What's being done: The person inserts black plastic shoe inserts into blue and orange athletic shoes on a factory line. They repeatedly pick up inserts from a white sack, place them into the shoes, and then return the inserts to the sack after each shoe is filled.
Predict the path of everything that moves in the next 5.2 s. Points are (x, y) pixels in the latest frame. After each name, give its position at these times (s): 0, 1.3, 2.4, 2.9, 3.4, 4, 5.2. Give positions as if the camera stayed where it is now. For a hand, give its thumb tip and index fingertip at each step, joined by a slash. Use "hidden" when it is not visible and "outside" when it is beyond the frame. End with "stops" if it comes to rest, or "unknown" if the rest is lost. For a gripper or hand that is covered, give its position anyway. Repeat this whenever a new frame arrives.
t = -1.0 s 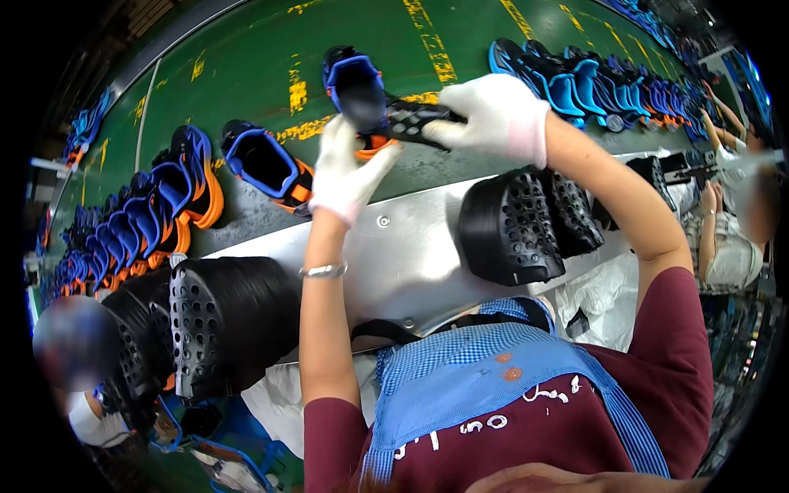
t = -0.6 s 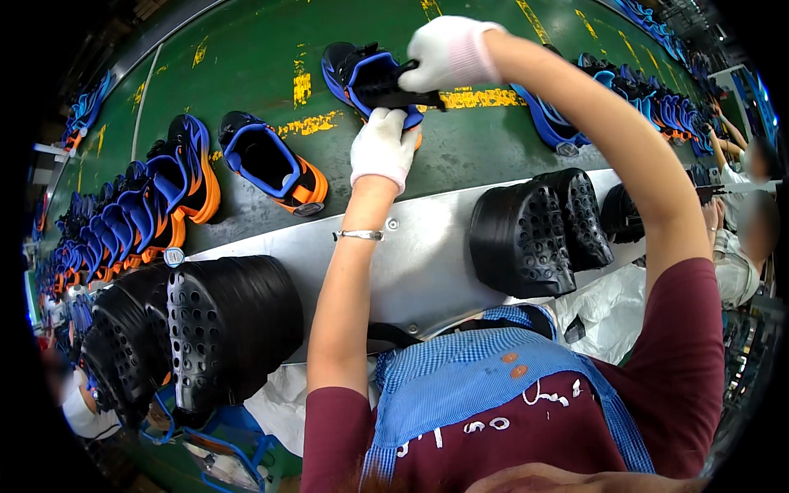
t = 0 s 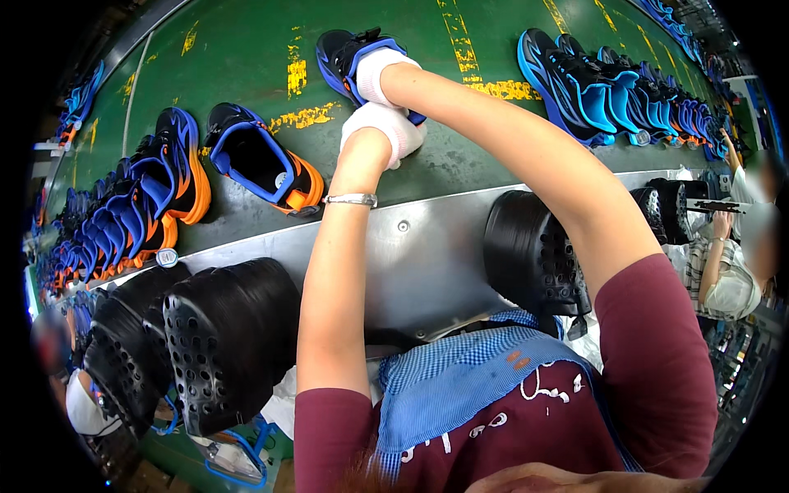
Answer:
blue and orange athletic shoe: (355, 71) (370, 100) hidden hidden hidden hidden hidden
left hand: (427, 125)/(403, 123) (348, 46)/(320, 17) (602, 271)/(628, 262) (604, 269)/(629, 260) (608, 268)/(632, 260) unknown
right hand: (354, 78)/(357, 77) (615, 301)/(614, 295) (509, 306)/(508, 302) (510, 304)/(504, 300) (501, 300)/(495, 298) (511, 300)/(506, 296) (512, 302)/(506, 299)

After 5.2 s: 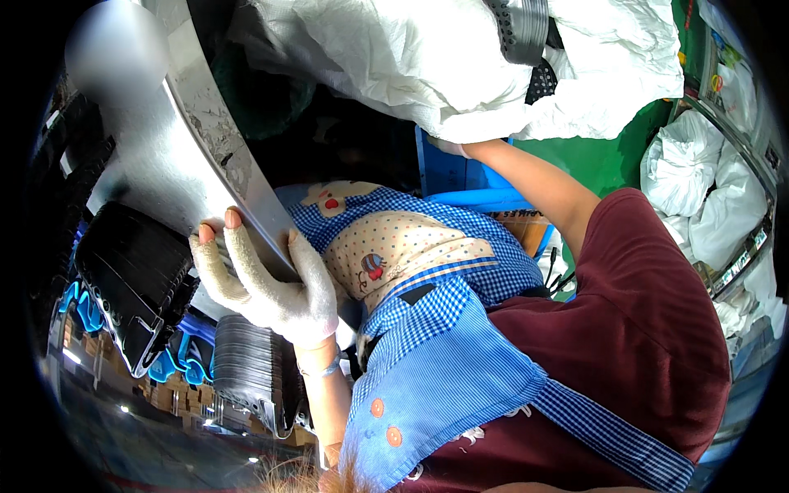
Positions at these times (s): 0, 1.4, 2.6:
white woven sack: (483, 67) (526, 41) (540, 45)
left hand: (278, 242)/(224, 217) (278, 224)/(236, 196) (284, 207)/(240, 181)
right hand: (431, 123)/(430, 114) outside (469, 107)/(456, 104)

